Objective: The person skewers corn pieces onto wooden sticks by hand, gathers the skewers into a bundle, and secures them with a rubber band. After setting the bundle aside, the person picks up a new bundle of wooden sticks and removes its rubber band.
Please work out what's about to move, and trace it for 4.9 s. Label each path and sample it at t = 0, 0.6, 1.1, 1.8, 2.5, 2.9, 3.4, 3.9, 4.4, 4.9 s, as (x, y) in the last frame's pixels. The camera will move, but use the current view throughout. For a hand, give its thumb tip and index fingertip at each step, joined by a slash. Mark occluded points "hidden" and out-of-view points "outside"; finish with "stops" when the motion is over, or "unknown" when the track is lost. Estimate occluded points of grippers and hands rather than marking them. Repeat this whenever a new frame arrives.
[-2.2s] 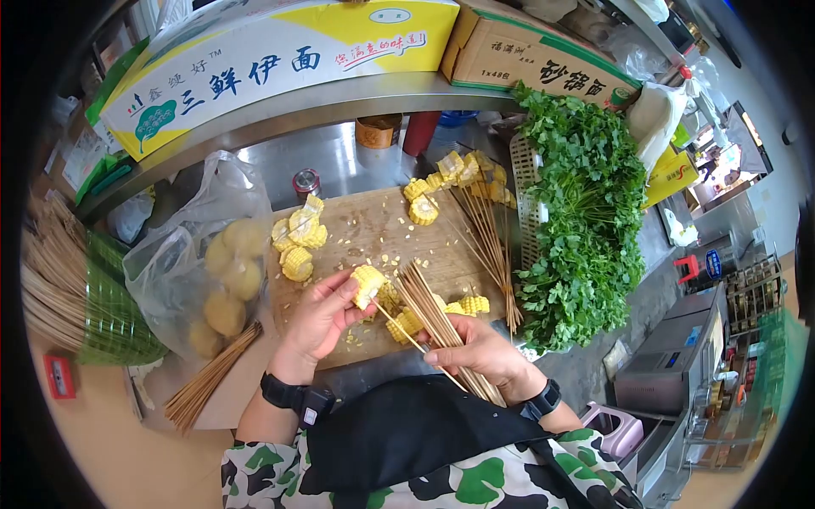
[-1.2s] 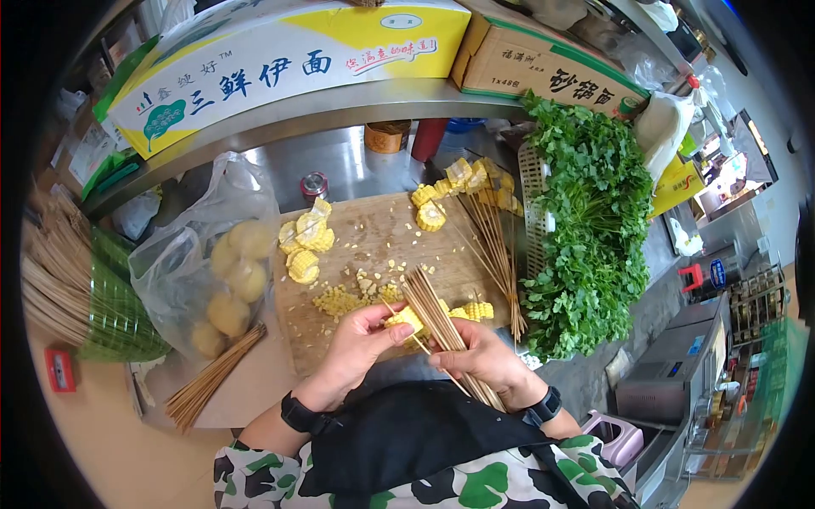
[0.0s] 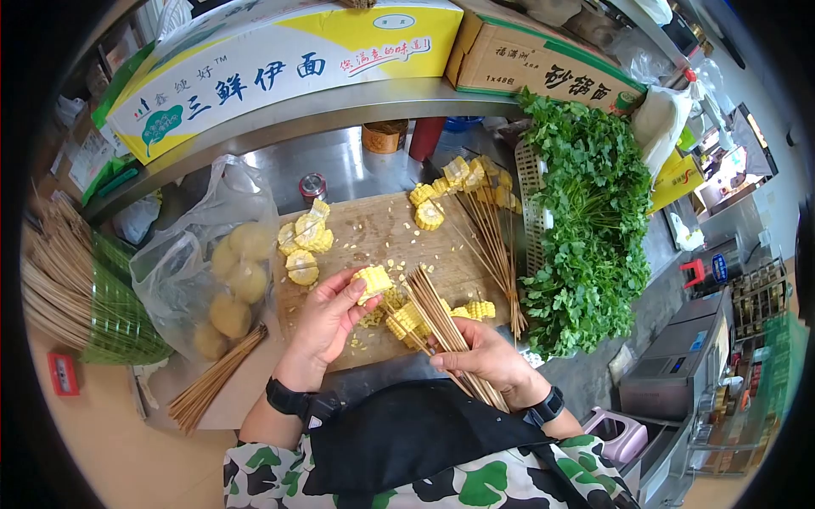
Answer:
bundle of bare wooden sticks: (452, 338) (450, 336) (445, 333) (473, 320) (455, 331) (463, 330) (454, 337) stops
yellow corn piece: (371, 282) (388, 297) (400, 312) hidden hidden hidden hidden hidden hidden hidden
yellow corn piece: (301, 260) (301, 260) (301, 260) (297, 261) (361, 304) (368, 283) (353, 283) (376, 301) (384, 303) (410, 322)
left hand: (360, 283)/(367, 270) (385, 301)/(385, 286) (409, 316)/(407, 301) (305, 290)/(299, 269) (357, 323)/(365, 294) (365, 298)/(368, 276) (339, 280)/(364, 277) (361, 292)/(380, 287) (382, 313)/(386, 286) (413, 337)/(409, 302)
right hand: (432, 363)/(430, 343) (432, 361)/(432, 344) (433, 357)/(433, 339) (455, 333)/(454, 311) (441, 352)/(440, 333) (443, 355)/(442, 334) (438, 362)/(435, 338) (435, 365)/(434, 342) (435, 367)/(435, 346) (439, 369)/(439, 347)

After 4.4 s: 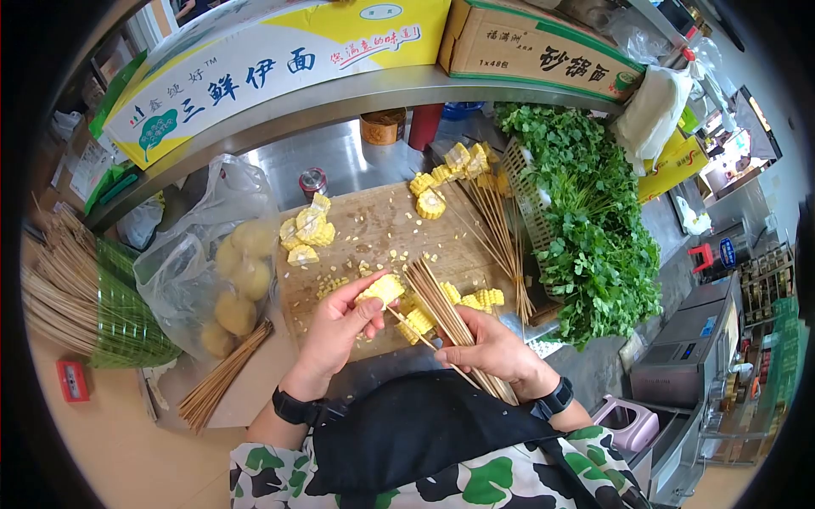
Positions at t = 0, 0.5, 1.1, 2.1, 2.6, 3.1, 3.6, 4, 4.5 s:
bundle of bare wooden sticks: (455, 328) (457, 327) (471, 318) (453, 328) (457, 334) (455, 334) (514, 314) (519, 323) (536, 306)
bunch of corn skewers: (437, 330) (442, 328) (446, 324) (434, 330) (437, 333) (435, 333) (479, 323) (477, 326) (471, 291)
yellow corn piece: (381, 291) (408, 310) (415, 314) (406, 323) (415, 330) (411, 331) (448, 318) (453, 317) (427, 318)
yellow corn piece: (302, 255) (302, 255) (294, 254) (338, 276) (365, 291) (364, 289) (319, 277) stops
left hand: (381, 302)/(385, 275) (412, 326)/(408, 290) (328, 275)/(322, 256) (325, 270)/(342, 260) (350, 291)/(368, 277) (352, 292)/(361, 270) (332, 283)/(330, 271) (475, 385)/(494, 379) (513, 352)/(525, 337)
right hand: (436, 356)/(436, 335) (440, 358)/(440, 335) (464, 337)/(457, 318) (435, 358)/(433, 336) (437, 365)/(439, 343) (436, 364)/(438, 345) (497, 317)/(498, 303) (501, 312)/(498, 300) (513, 321)/(505, 271)

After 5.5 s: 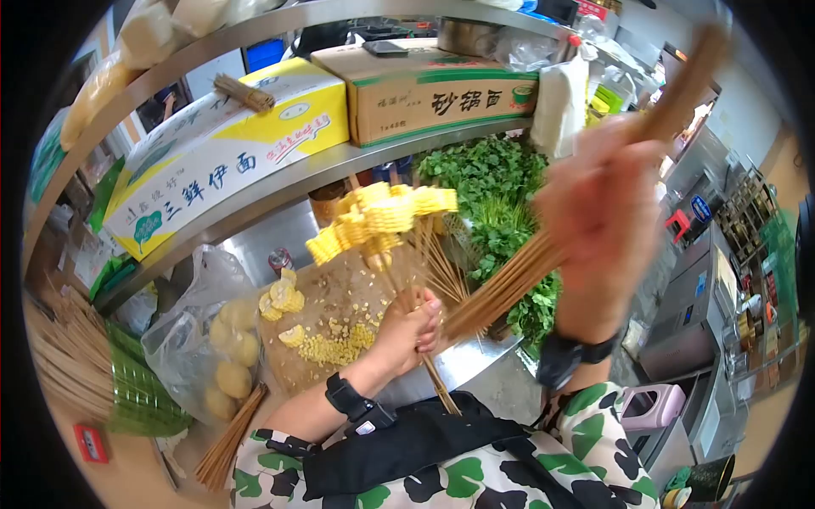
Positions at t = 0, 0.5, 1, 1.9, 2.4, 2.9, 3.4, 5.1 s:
bundle of bare wooden sticks: (579, 210) (595, 316) (540, 314) (555, 227) (409, 238) (350, 389) (444, 398) hidden
bunch of corn skewers: (397, 265) (381, 263) (389, 261) stops
left hand: (434, 298)/(429, 300) (397, 254)/(394, 263) (401, 245)/(405, 248) (445, 330)/(452, 299) (426, 361)/(424, 356) (370, 391)/(366, 380) (441, 415)/(445, 397) unknown
right hand: (637, 160)/(587, 166) (565, 330)/(577, 323) (527, 331)/(527, 320) (594, 164)/(586, 180) (382, 281)/(388, 286) (417, 388)/(410, 375) (451, 405)/(452, 387) unknown

